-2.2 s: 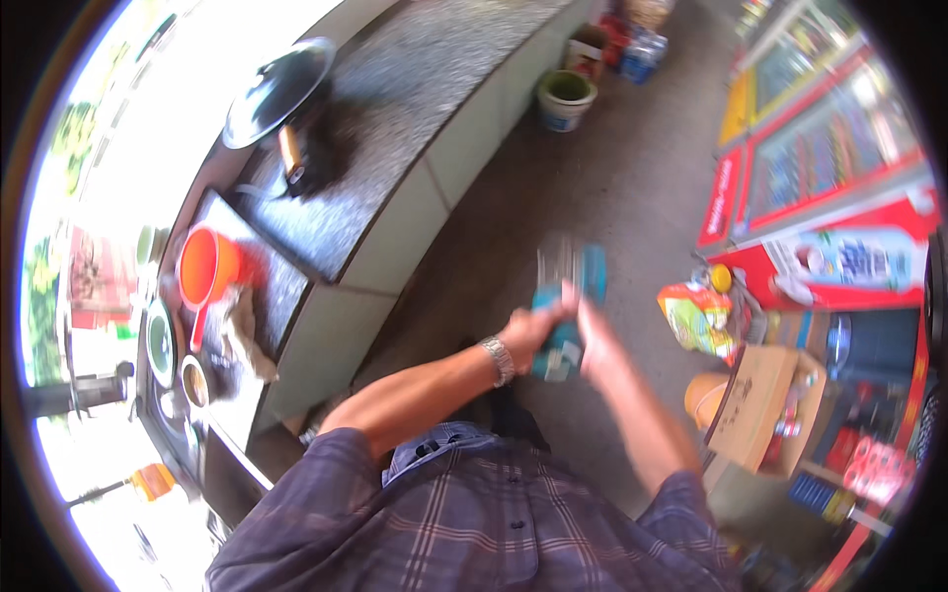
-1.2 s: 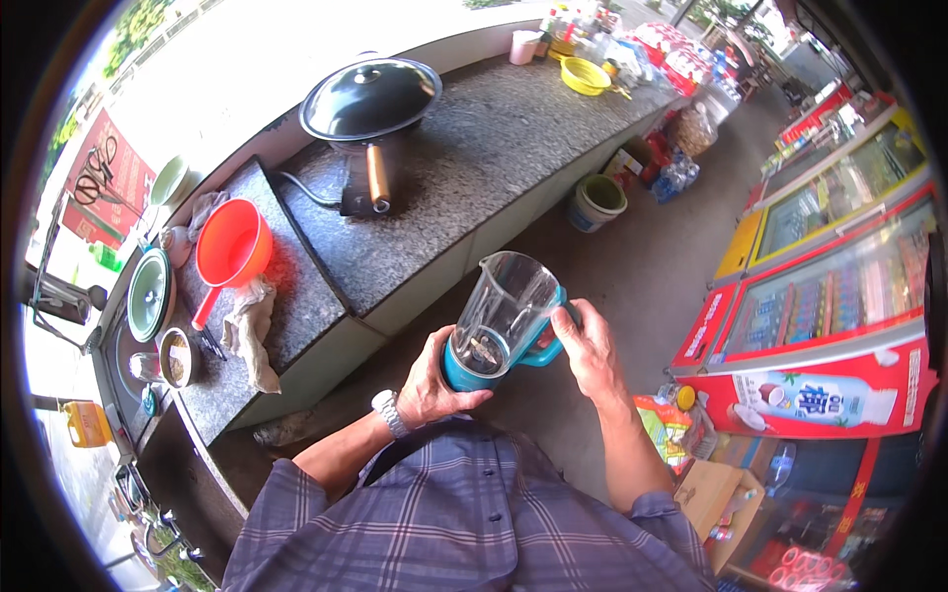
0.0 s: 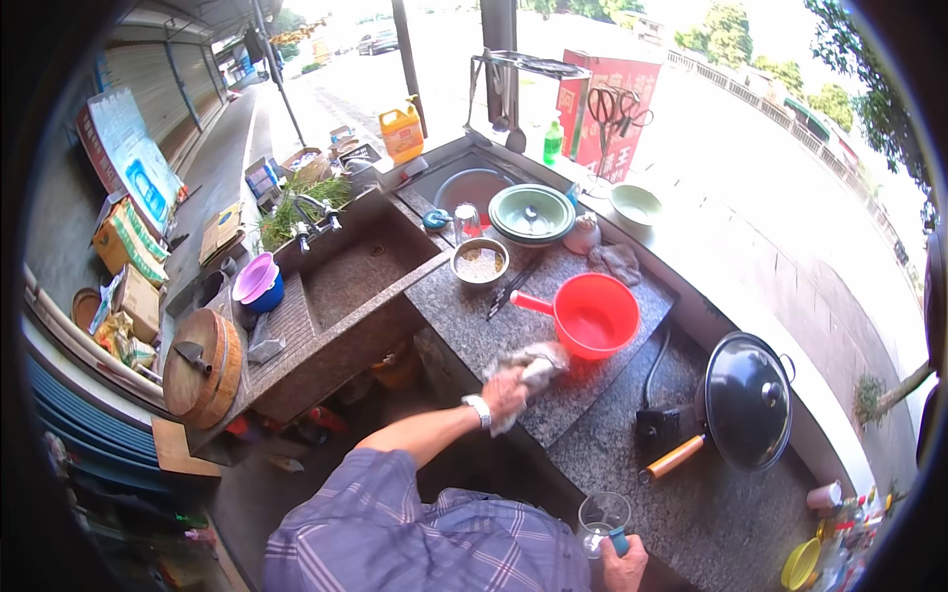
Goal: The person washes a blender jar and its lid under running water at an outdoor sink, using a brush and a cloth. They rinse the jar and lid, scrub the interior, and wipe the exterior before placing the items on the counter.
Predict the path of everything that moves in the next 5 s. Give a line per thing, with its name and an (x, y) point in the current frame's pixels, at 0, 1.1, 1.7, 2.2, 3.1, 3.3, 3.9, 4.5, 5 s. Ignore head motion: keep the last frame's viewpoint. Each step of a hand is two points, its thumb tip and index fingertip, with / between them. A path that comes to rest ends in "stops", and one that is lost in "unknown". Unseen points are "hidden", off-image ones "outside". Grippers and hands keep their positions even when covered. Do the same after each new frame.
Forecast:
clear blender jar with teal base and handle: (603, 525) (564, 508) (565, 507) (635, 541) (675, 520) (681, 517) (681, 515) (681, 515) hidden
off-white wiping cloth: (527, 370) (533, 475) (527, 468) (493, 411) (550, 375) (556, 374) (570, 359) (568, 361) (559, 364)
left hand: (528, 388)/(535, 376) (567, 451)/(574, 462) (554, 491)/(531, 495) (519, 414)/(497, 414) (537, 433)/(542, 398) (542, 432)/(547, 397) (561, 408)/(566, 387) (562, 417)/(568, 381) (497, 393)/(496, 368)
right hand: (609, 541)/(619, 542) (554, 509)/(570, 504) (559, 510)/(567, 509) (641, 551)/(646, 562) (711, 518)/(715, 530) (702, 524)/(710, 539) (625, 561)/(629, 566) (551, 486)/(558, 480) (566, 375)/(573, 369)

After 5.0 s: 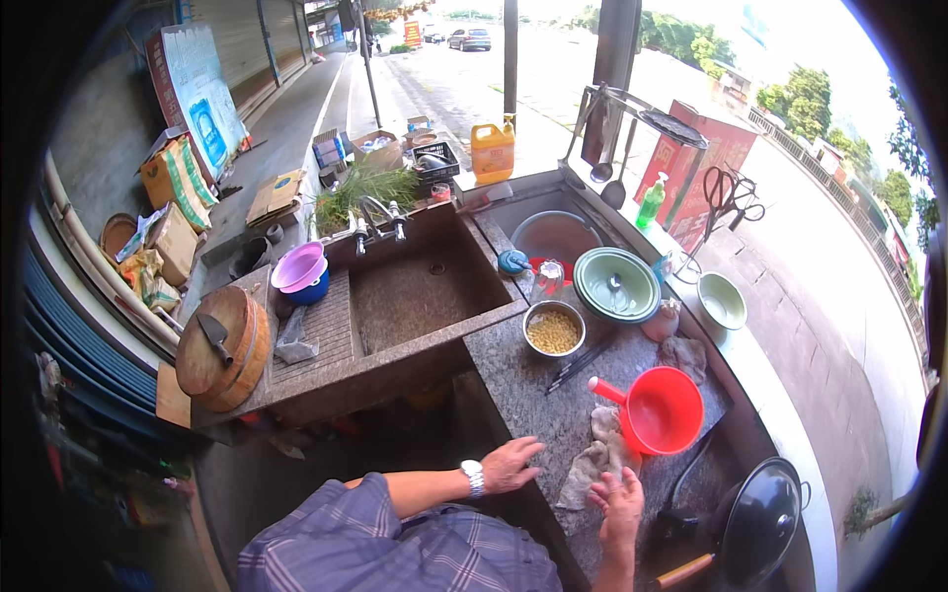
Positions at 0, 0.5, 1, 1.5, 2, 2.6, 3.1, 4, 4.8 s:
off-white wiping cloth: (598, 459) (598, 459) (598, 459) (598, 459) (598, 459) (598, 459) (598, 459) (614, 460) (646, 492)
red plastic water scoop: (662, 411) (667, 409) (678, 398) stops
left hand: (537, 472)/(542, 447) (463, 429)/(463, 423) (452, 411)/(452, 406) (457, 404)/(463, 403) (472, 407)/(475, 407) (497, 394)/(495, 397) (481, 378)/(481, 377) (509, 286)/(517, 254) (520, 275)/(525, 264)
right hand: (614, 478)/(620, 468) (672, 437)/(656, 438) (673, 437)/(663, 434) (583, 440)/(589, 437) (572, 446)/(576, 447) (627, 438)/(615, 443) (604, 430)/(600, 433) (601, 472)/(636, 459) (647, 476)/(647, 475)

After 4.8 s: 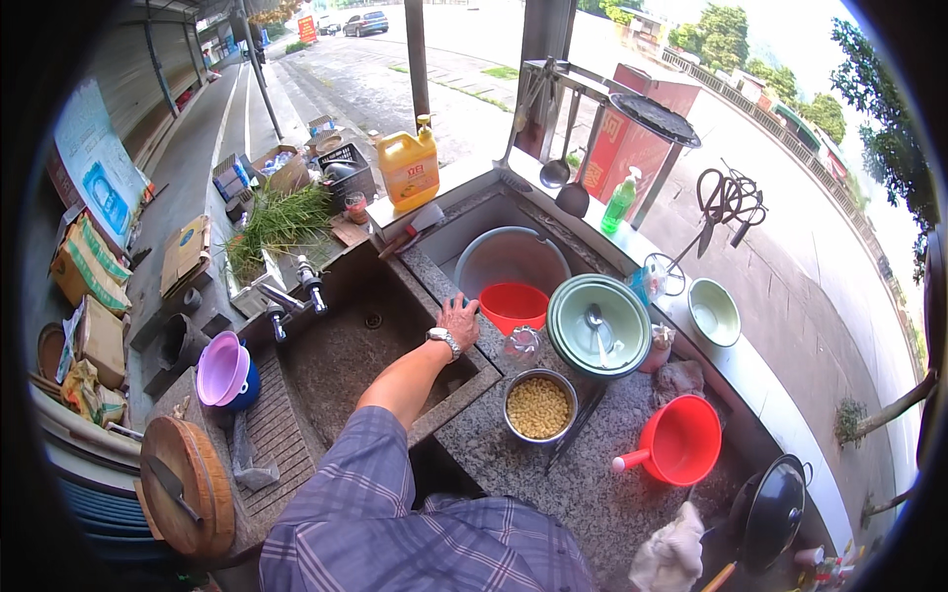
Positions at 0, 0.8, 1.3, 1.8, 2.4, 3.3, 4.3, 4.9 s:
off-white wiping cloth: (670, 554) (438, 390) (400, 347) (435, 393) (463, 409) (501, 393) (447, 390) (503, 400)
teal blender lid: (465, 306) (417, 353) (356, 412) (374, 386) (399, 399) (383, 410) (429, 450) (446, 436)
left hand: (473, 321)/(475, 305) (381, 405)/(408, 394) (329, 389)/(366, 375) (362, 349)/(396, 346) (398, 361)/(434, 362) (331, 376)/(394, 353) (435, 464)/(423, 423) (410, 426)/(437, 396)
right hand: (667, 536)/(666, 531) (421, 459)/(449, 387) (380, 373)/(375, 354) (391, 418)/(396, 383) (425, 457)/(420, 428) (519, 414)/(494, 373) (433, 389)/(424, 390) (459, 448)/(465, 435)

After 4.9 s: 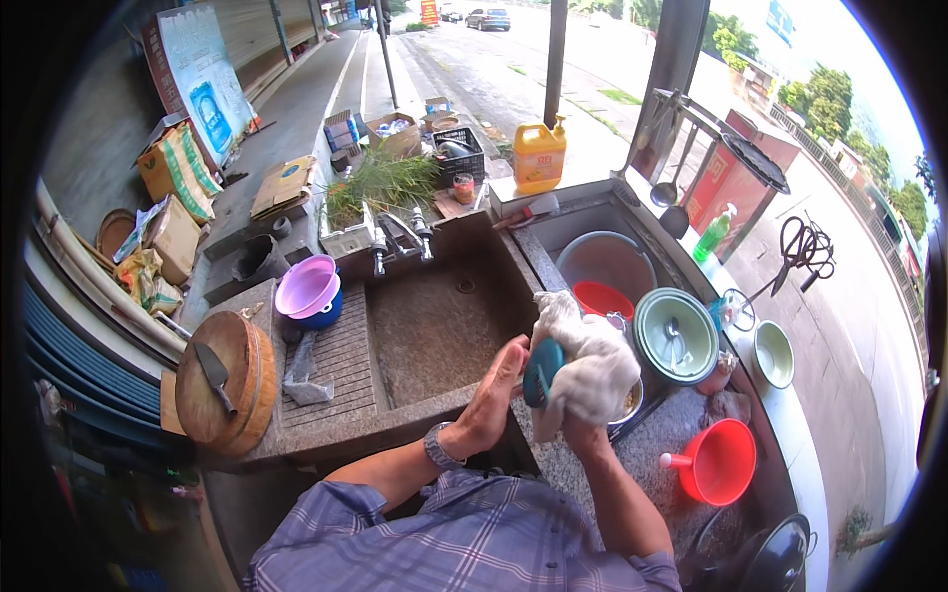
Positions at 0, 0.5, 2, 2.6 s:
off-white wiping cloth: (588, 366) (585, 367) (600, 390) (595, 390)
teal blender lid: (542, 371) (535, 378) (554, 398) (559, 372)
left hand: (515, 354)/(538, 341) (562, 410)/(532, 340) (538, 427)/(566, 365) (540, 373)/(559, 345)
right hand: (543, 393)/(553, 381) (548, 391)/(558, 362) (585, 396)/(587, 369) (586, 387)/(579, 367)

